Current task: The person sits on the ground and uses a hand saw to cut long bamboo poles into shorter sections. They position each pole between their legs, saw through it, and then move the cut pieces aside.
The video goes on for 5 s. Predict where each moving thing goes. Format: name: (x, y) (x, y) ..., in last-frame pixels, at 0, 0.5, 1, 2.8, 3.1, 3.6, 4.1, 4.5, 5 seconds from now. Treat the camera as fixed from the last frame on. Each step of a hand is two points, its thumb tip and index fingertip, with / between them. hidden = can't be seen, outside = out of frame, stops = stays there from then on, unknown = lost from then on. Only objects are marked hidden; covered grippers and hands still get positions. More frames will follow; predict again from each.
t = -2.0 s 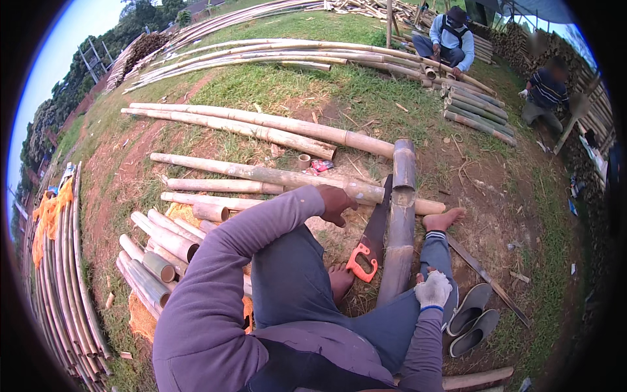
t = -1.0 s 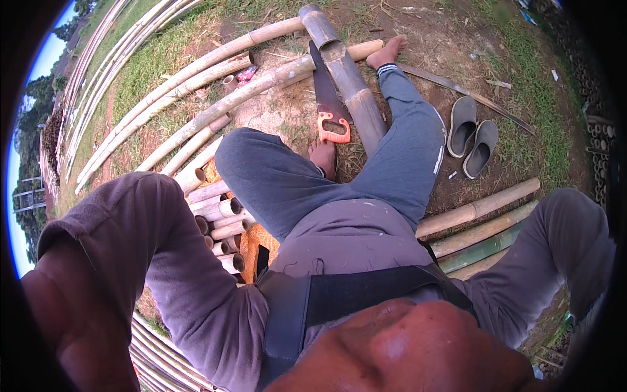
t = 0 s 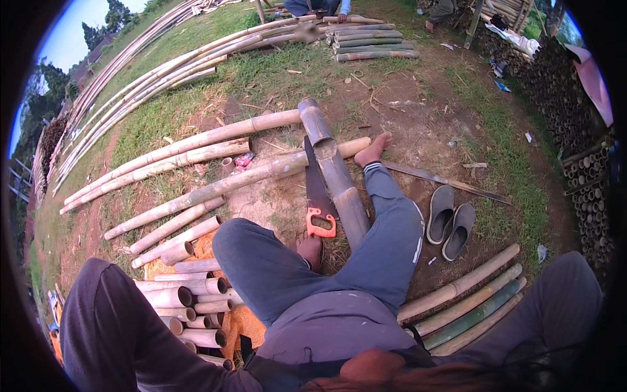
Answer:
greenish mottled bamboo pole: (218, 188) (218, 188) (218, 188) (313, 145) (293, 159) (325, 148) (318, 148) (317, 151) (312, 151)
flat bamboo measuring strip: (450, 182) (450, 182) (450, 182) (450, 182) (439, 182) (449, 188) (467, 218) (450, 186) (447, 187)
left hand: outside (299, 382)/(362, 369) unknown

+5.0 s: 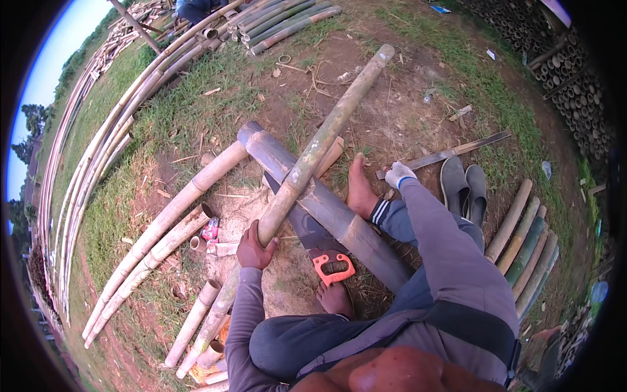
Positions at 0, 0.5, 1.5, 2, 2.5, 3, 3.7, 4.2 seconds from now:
greenish mottled bamboo pole: (283, 201) (288, 193) (282, 197) (285, 197) (270, 216) (270, 214) (280, 208) (281, 207)
hand saw with orange handle: (315, 238) (315, 238) (315, 238) (315, 238) (315, 238) (317, 239) (368, 270) (331, 262)
flat bamboo measuring strip: (446, 154) (471, 156) (354, 130) (354, 137) (329, 132) (320, 134) (322, 133) (324, 128)
left hand: (276, 241)/(255, 220) (275, 236)/(255, 217) (277, 234)/(257, 216) (277, 235)/(256, 216) (283, 219)/(271, 206) (279, 210)/(271, 202) (274, 211)/(271, 196) (270, 209)/(267, 197)
right hand: (384, 169)/(395, 168) (415, 175)/(427, 169) (343, 181)/(326, 198) (325, 194)/(324, 198) (297, 190)/(297, 189) (339, 282)/(340, 272) (416, 314)/(408, 293) (360, 300)/(355, 278)

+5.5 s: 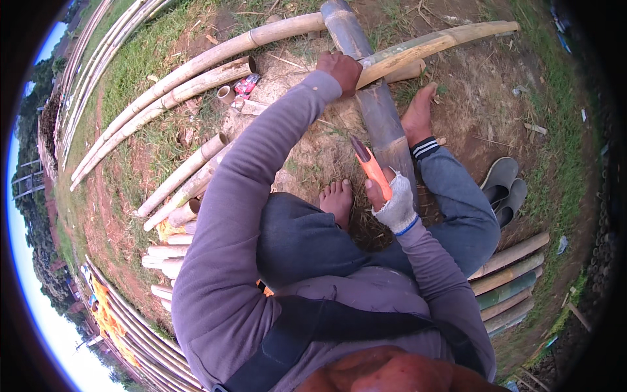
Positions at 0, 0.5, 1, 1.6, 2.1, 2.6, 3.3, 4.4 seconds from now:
greenish mottled bamboo pole: (361, 69) (306, 102) (300, 106) (296, 112) (295, 107) (319, 93) (300, 107) (295, 106)
hand saw with orange handle: (359, 147) (356, 141) (349, 137) (348, 137) (333, 108) (329, 106) (331, 121) (336, 130)
flat bamboo measuring strip: (436, 43) (449, 124) stops
left hand: (349, 90)/(349, 77) (369, 111)/(367, 84) (276, 135)/(266, 121) (278, 135)/(269, 120) (282, 128)/(274, 114) (280, 131)/(270, 116) (275, 135)/(267, 121) (271, 134)/(264, 120)
right hand: (365, 184)/(374, 180) (370, 183)/(379, 175) (381, 185)/(389, 161) (382, 176)/(387, 155) (370, 127)/(370, 111) (358, 131)/(365, 115) (367, 162)/(373, 141) (372, 174)/(379, 152)

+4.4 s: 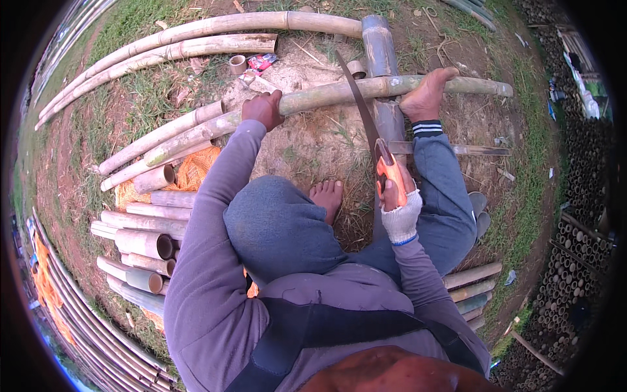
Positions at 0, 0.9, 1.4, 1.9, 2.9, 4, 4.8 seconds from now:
greenish mottled bamboo pole: (313, 97) (325, 99) (327, 97) (325, 98) (316, 98) (325, 94) (316, 95)
hand saw with orange handle: (371, 130) (370, 95) (372, 98) (371, 99) (369, 125) (369, 100) (375, 156)
left hand: (280, 115)/(278, 99) (292, 117)/(288, 100) (293, 114)/(289, 98) (291, 115)/(288, 98) (284, 116)/(279, 99) stops
right hand: (388, 179)/(395, 162) (382, 131)/(391, 117) (387, 138)/(395, 124) (387, 144)/(393, 131) (386, 169)/(394, 152) (379, 139)/(387, 126) (387, 195)/(393, 179)

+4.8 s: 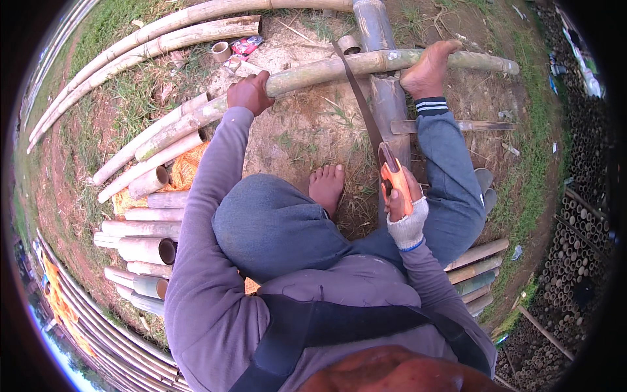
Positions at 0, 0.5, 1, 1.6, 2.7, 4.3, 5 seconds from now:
hand saw with orange handle: (375, 137) (373, 134) (369, 122) (378, 149) (385, 147) (386, 133) (369, 80)
left hand: (272, 98)/(265, 82) (277, 95)/(273, 78) (269, 94)/(262, 78) (270, 96)/(265, 79) (269, 99)/(263, 80) (268, 93)/(261, 74) (271, 87)/(265, 67)
right hand: (391, 180)/(397, 161) (394, 182)/(403, 162) (386, 164)/(393, 144) (390, 189)/(397, 169) (391, 188)/(398, 167) (414, 180)/(410, 177) (389, 135)/(395, 134)

